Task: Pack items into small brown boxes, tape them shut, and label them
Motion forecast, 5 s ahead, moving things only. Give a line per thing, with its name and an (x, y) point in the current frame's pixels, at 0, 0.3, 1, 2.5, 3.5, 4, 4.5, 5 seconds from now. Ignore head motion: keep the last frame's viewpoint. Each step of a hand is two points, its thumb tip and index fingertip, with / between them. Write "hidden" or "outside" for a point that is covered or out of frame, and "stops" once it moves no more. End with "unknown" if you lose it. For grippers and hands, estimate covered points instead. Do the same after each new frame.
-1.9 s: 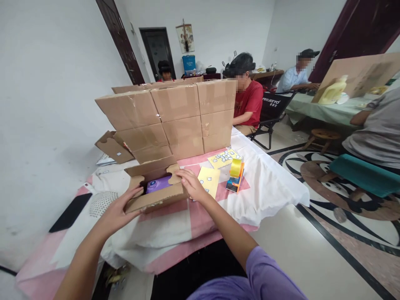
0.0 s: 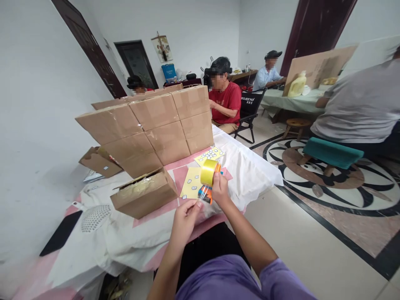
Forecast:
orange and blue tape dispenser with yellow tape: (209, 181) (212, 191) (220, 176) stops
strip of clear tape: hidden (206, 218) (151, 215) (148, 178) hidden hidden hidden hidden
left hand: (201, 202)/(203, 207) (207, 210)/(209, 217) (154, 211)/(144, 199) (149, 199)/(143, 185) (152, 196)/(145, 182) (153, 195)/(147, 185) stops
right hand: (215, 172)/(214, 183) (220, 173)/(215, 180) (219, 163)/(222, 167) (150, 178)/(147, 168) (190, 175)/(188, 175) (185, 181)/(182, 181) (184, 185)/(179, 184) (180, 180)/(179, 180)

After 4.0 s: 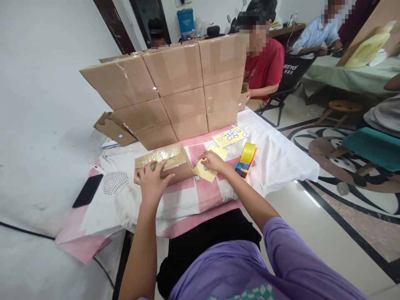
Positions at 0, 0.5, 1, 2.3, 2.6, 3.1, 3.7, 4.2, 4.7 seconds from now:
small brown cardboard box: (165, 166) (165, 164) (165, 164) (165, 165) (165, 165) (166, 163) (163, 165) (163, 166) (151, 174)
small white label sticker: hidden hidden (198, 158) (195, 159) (191, 159) (189, 159) hidden hidden hidden
left hand: (171, 172)/(164, 161) (171, 171)/(164, 161) (171, 172)/(163, 161) (172, 171)/(163, 162) (173, 172)/(163, 161) (173, 172)/(162, 161) (172, 173)/(163, 161) (171, 173)/(163, 162) (154, 184)/(145, 171)
right hand: (203, 161)/(199, 161) (201, 165)/(196, 163) (197, 160)/(197, 159) (196, 158)/(192, 158) (193, 159)/(189, 156) (191, 166)/(185, 156) (190, 170)/(187, 158) (190, 170)/(186, 156) (174, 190)/(166, 150)

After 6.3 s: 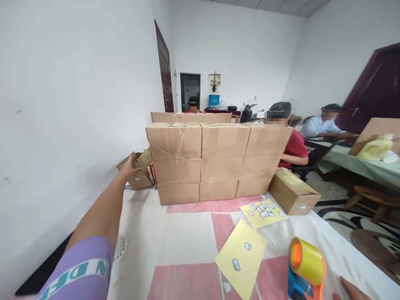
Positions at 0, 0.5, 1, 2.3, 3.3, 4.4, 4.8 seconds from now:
small brown cardboard box: (139, 171) (81, 209) outside hidden (164, 270) (181, 280) (184, 276)
white snack pouch: hidden hidden hidden (83, 174) (175, 274) (175, 282) (175, 282)
left hand: (145, 165)/(135, 161) (88, 191)/(82, 198) outside (67, 185)/(65, 181) (158, 275)/(160, 269) outside/(120, 266) outside/(140, 261)

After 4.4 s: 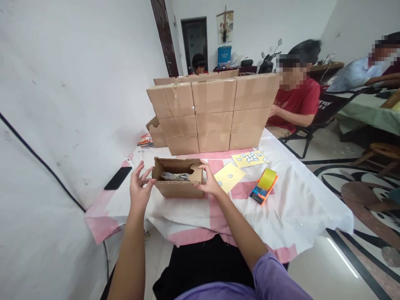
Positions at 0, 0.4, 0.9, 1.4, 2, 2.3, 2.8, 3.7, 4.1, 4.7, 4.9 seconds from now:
small brown cardboard box: (179, 178) (181, 177) (179, 186) (178, 184) (182, 188) (181, 187) (180, 185) (176, 186) stops
orange and blue tape dispenser with yellow tape: (264, 186) (264, 186) (264, 186) (263, 189) (253, 187) (245, 182) (238, 186) (229, 194) (232, 193) (242, 193) (243, 194)
left hand: (157, 178)/(146, 166) (163, 181)/(156, 170) (183, 182)/(182, 170) (188, 185)/(185, 172) (188, 170)/(183, 171) (188, 171)/(182, 171) (185, 184)/(181, 181) (226, 198)/(230, 203) (227, 204)/(228, 206) (238, 221)/(234, 230) (239, 227)/(236, 220)
right hand: (193, 185)/(197, 168) (192, 187)/(198, 159) (198, 178)/(196, 169) (275, 181)/(282, 182) (271, 182)/(257, 178) (262, 177)/(250, 171) (256, 178)/(246, 175) (238, 183)/(235, 190) (243, 181)/(239, 189) (256, 179)/(250, 185) (258, 181)/(252, 185)

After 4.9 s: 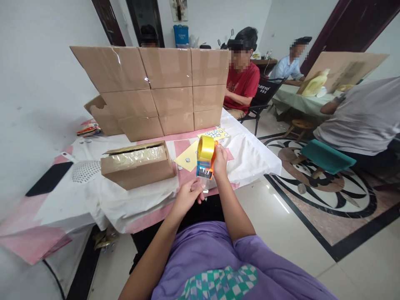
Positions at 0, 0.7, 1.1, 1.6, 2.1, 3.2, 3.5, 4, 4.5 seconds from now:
orange and blue tape dispenser with yellow tape: (206, 157) (208, 169) (213, 160) (214, 171) (239, 159) (226, 149) stops
strip of clear tape: (203, 186) (206, 192) (208, 196) (209, 203) (178, 187) (153, 183) (134, 147) (134, 154) hidden
left hand: (206, 187)/(204, 184) (199, 174)/(190, 155) (209, 195)/(206, 204) (210, 199)/(209, 207) (176, 191)/(179, 195) (151, 187)/(140, 179) (139, 166)/(120, 147) (141, 168)/(138, 156) (140, 169)/(139, 158)
right hand: (217, 144)/(214, 150) (215, 155)/(207, 156) (226, 146)/(213, 153) (221, 153)/(214, 157) (255, 147)/(242, 153) (150, 174)/(153, 179) (134, 147)/(144, 149) (139, 151)/(144, 152) (184, 150)/(183, 148)

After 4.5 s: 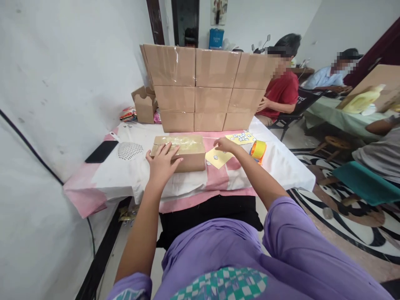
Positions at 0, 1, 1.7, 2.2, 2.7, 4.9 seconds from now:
small brown cardboard box: (179, 153) (179, 153) (179, 152) (177, 153) (177, 153) (279, 115)
small white label sticker: (216, 157) (219, 154) (202, 154) hidden hidden hidden
right hand: (215, 147)/(213, 146) (219, 153)/(217, 154) (205, 160)/(199, 153) (202, 163)/(201, 148) (205, 163)/(202, 151) (280, 127)/(313, 116)

